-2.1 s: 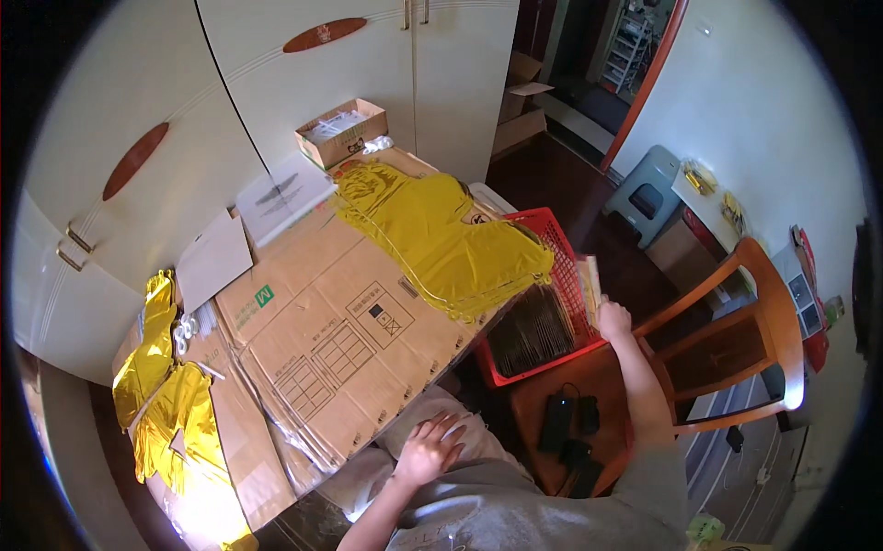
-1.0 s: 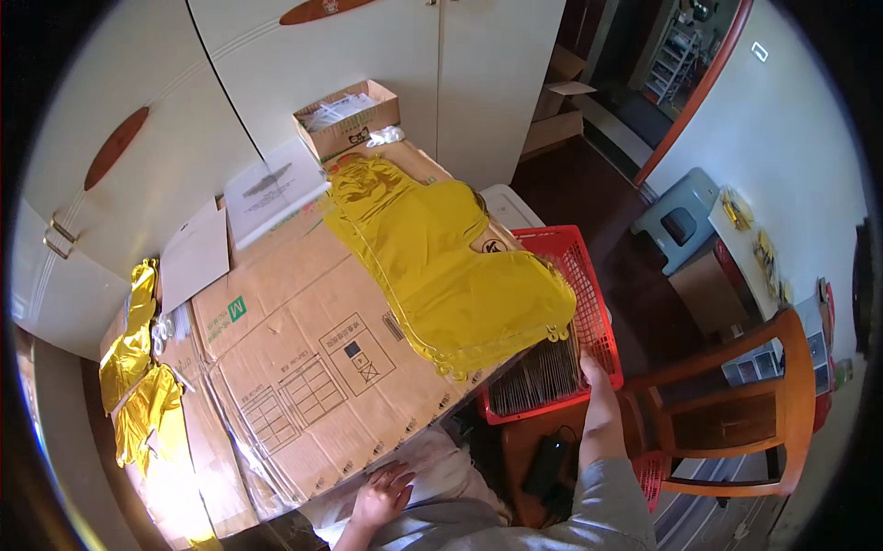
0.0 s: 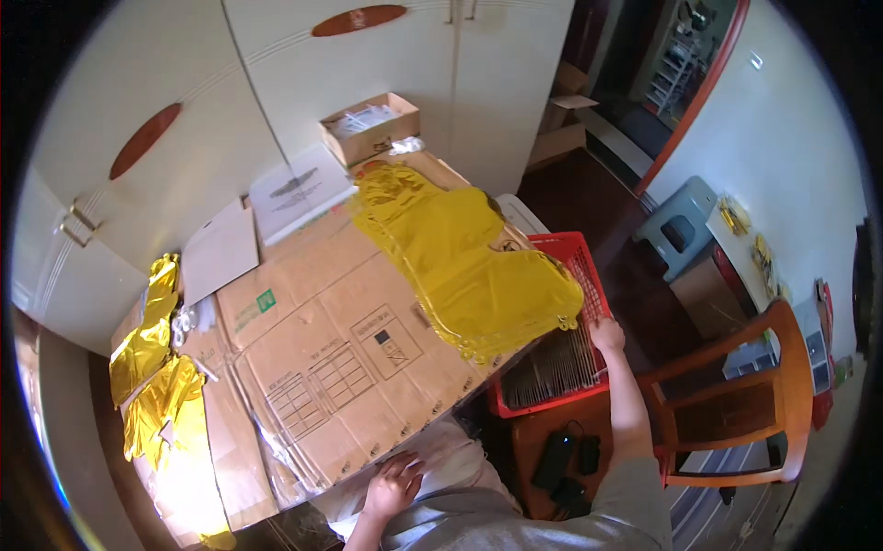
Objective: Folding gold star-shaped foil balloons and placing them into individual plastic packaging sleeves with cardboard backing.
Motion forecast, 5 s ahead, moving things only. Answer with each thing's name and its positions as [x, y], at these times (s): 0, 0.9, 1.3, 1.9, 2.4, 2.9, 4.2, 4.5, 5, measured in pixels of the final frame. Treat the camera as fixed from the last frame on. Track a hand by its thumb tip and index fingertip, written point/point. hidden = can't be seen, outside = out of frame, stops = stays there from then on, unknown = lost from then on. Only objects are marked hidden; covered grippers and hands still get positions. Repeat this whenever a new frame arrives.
white plastic straw: [207, 369] [207, 369] [207, 369] [219, 354] [228, 316] hidden hidden hidden hidden
gold foil letter A balloon: [177, 420] [177, 420] [177, 420] [177, 420] [177, 420] [177, 420] [178, 446] [180, 443] [130, 510]
left hand: [420, 476]/[422, 464] [297, 519]/[298, 515] [322, 524]/[325, 520] [318, 530]/[320, 531] [305, 528]/[312, 528] [293, 521]/[301, 522] [190, 417]/[174, 414] [144, 422]/[147, 424] unknown
right hand: [587, 318]/[593, 323] outside/[294, 545] unknown

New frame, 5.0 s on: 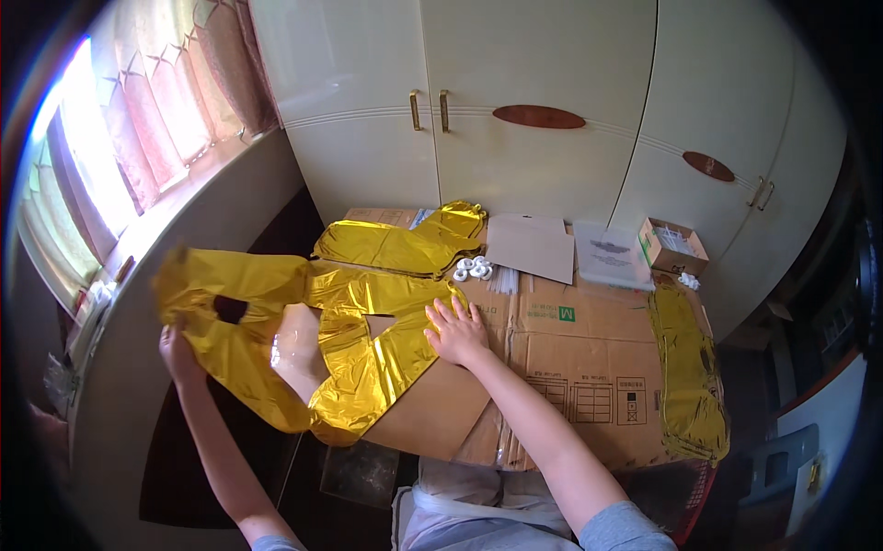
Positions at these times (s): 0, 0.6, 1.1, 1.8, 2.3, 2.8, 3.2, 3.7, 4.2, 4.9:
gold foil letter A balloon: [237, 324] [153, 334] [372, 404] [564, 409] [567, 372] [543, 384] stops
left hand: [175, 316]/[179, 315] [80, 355]/[85, 342] [414, 399]/[409, 386] [541, 382]/[534, 344] [513, 376]/[509, 369] [465, 357]/[458, 328] [372, 316]/[353, 294] [343, 301]/[339, 306] [298, 279]/[297, 266] [507, 384]/[518, 354]
right hand: [423, 332]/[426, 306] [421, 326]/[429, 300] [466, 374]/[432, 359] [607, 344]/[595, 345] [619, 324]/[616, 315] [554, 299]/[550, 297] [552, 278]/[546, 267] [548, 268]/[547, 263] [554, 278]/[554, 269] [674, 393]/[684, 368]

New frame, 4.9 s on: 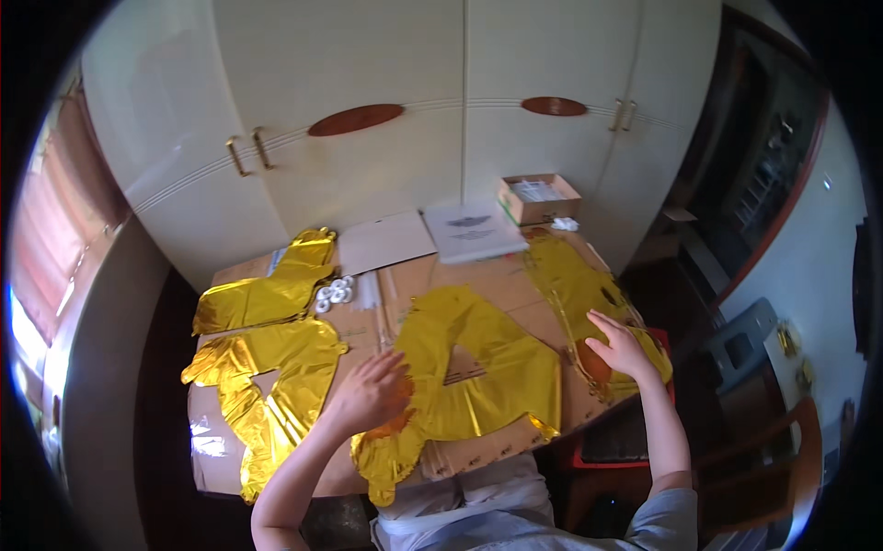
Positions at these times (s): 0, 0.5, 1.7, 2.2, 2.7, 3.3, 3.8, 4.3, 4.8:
gold foil L-shaped balloon: [590, 306] [590, 306] [590, 306] [590, 306] [590, 306] [597, 320] [616, 297] [687, 262] [589, 348]
right hand: [587, 342]/[589, 314] [589, 367]/[592, 339] [570, 405]/[568, 386] [591, 392]/[589, 374] [596, 368]/[599, 347] [616, 339]/[614, 351] [657, 291]/[651, 300] [711, 249]/[705, 246] [538, 423]/[543, 412]

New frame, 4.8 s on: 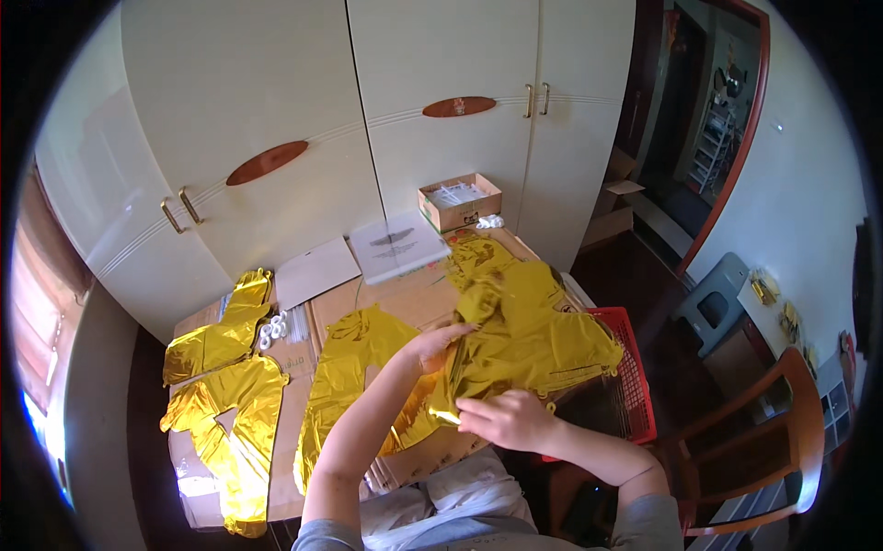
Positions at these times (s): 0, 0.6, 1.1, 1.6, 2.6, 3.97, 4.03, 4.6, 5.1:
gold foil L-shaped balloon: [517, 344] [418, 392] [409, 392] stops
left hand: [469, 320]/[476, 322] [347, 364]/[328, 344] [387, 407]/[371, 364] unknown
right hand: [465, 429]/[468, 417] [416, 471]/[413, 460] [447, 394]/[448, 353] [437, 382]/[438, 344] [429, 363]/[433, 328] [398, 324]/[391, 303] [394, 341]/[386, 318] [365, 354]/[354, 332] [248, 354]/[246, 340]

